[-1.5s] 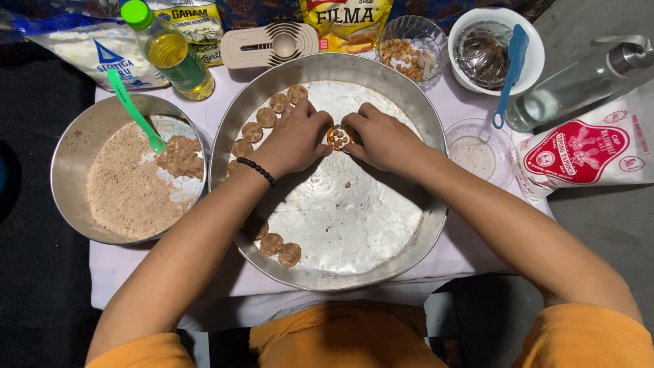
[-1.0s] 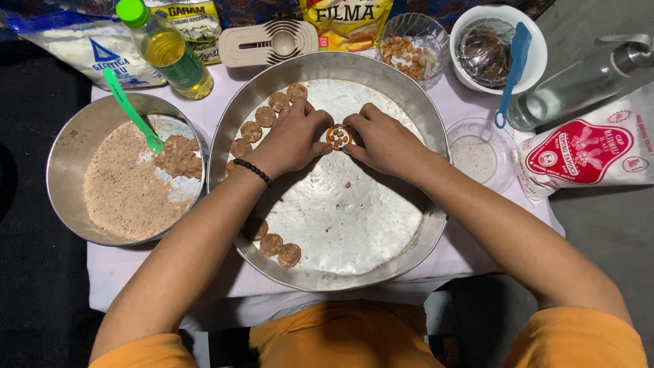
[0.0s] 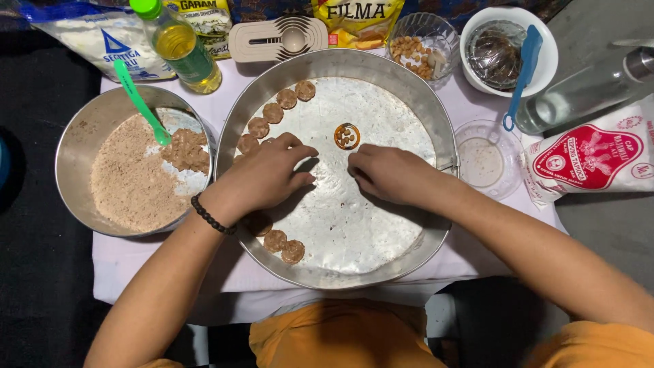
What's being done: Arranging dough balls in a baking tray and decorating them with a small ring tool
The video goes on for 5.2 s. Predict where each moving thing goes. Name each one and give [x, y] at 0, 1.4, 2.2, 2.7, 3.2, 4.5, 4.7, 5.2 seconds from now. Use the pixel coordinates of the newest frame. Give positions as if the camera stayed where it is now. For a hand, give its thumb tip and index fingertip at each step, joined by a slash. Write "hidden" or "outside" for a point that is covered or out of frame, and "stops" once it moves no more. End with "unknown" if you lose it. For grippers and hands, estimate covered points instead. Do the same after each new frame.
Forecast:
small piece of brown dough: hidden hidden hidden [183, 159] [162, 151] hidden hidden hidden
left hand: [309, 179]/[313, 157] [331, 166]/[327, 136] [184, 170]/[187, 145] [190, 170]/[185, 156] [176, 160]/[168, 154] [328, 105]/[330, 103] [327, 104]/[331, 100] [333, 108]/[336, 103]
right hand: [358, 181]/[354, 171] [371, 155]/[366, 149] [351, 151]/[343, 144] [352, 152]/[344, 146] [369, 144]/[362, 139] [355, 112]/[357, 114] [367, 101]/[358, 93] [363, 99]/[354, 89]

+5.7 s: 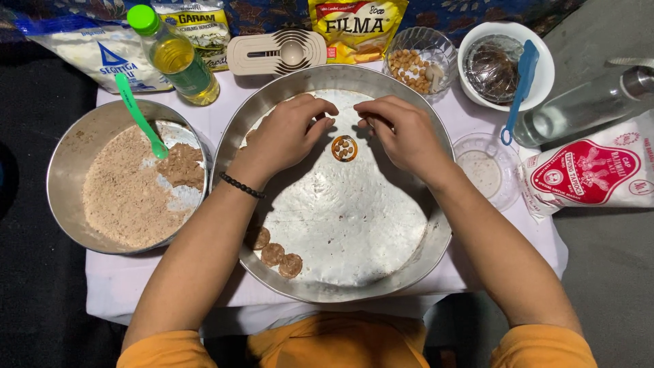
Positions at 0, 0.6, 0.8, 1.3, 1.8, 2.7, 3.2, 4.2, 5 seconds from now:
right hand: [373, 115]/[356, 106] [371, 121]/[362, 110] [372, 124]/[360, 113] [367, 133]/[360, 125] [366, 131]/[356, 126] [368, 122]/[358, 112] [361, 129]/[364, 132] [360, 125]/[365, 114] [354, 123]/[355, 115]

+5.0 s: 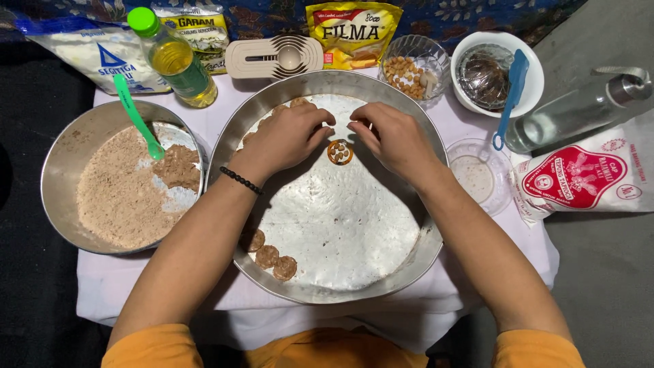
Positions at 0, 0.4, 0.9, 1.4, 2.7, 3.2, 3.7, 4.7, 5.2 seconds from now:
left hand: [328, 130]/[328, 127] [328, 130]/[329, 127] [331, 131]/[332, 127] [333, 133]/[336, 129] [348, 137]/[347, 117] [346, 123]/[342, 114] [347, 124]/[346, 119] [345, 126]/[346, 123] [346, 132]/[343, 127]

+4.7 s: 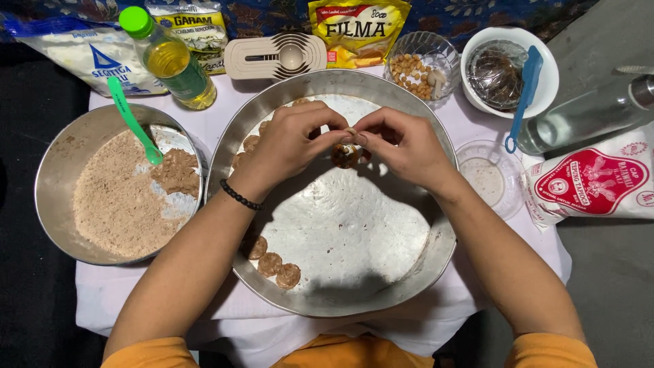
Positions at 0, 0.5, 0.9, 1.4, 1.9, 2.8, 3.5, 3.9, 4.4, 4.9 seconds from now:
left hand: [350, 133]/[351, 129] [351, 138]/[348, 134] [352, 143]/[349, 136] [352, 141]/[351, 132] [341, 133]/[344, 127] [347, 141]/[350, 132] [353, 147]/[353, 135] [352, 142]/[348, 135] stops
right hand: [361, 136]/[358, 126] [355, 145]/[352, 129] [366, 132]/[358, 124] [360, 130]/[357, 118] [359, 130]/[359, 120] [361, 131]/[355, 118] [356, 138]/[352, 120] [358, 138]/[352, 121] [358, 135]/[355, 111] [359, 135]/[355, 119]

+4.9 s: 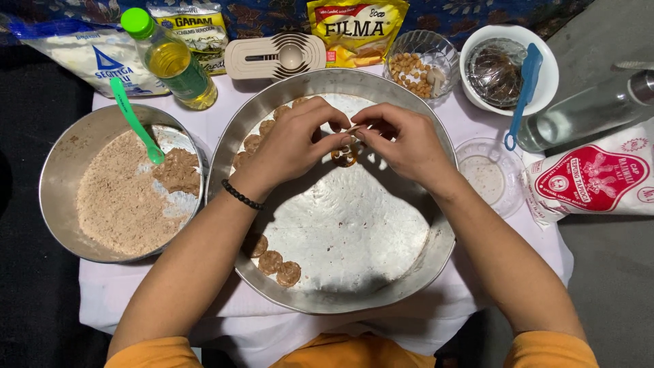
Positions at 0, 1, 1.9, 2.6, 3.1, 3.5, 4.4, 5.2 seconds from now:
right hand: [358, 133]/[354, 117] [357, 134]/[355, 122] [357, 139]/[359, 130] [357, 133]/[354, 119] [358, 130]/[358, 118] [356, 136]/[352, 114] [356, 142]/[356, 131] [355, 143]/[355, 128]

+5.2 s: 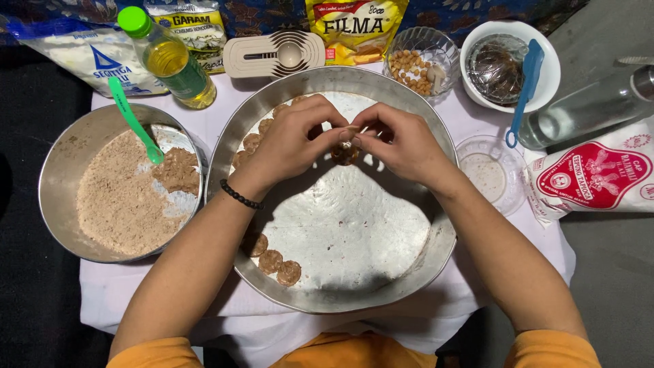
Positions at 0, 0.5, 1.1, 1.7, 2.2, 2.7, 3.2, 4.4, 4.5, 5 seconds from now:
right hand: [354, 141]/[355, 127] [355, 138]/[359, 126] [355, 138]/[358, 129] [358, 131]/[358, 123] [358, 136]/[360, 128] [358, 133]/[358, 126] [359, 136]/[359, 127] [357, 130]/[350, 109] [356, 130]/[349, 111] [358, 127]/[353, 118]

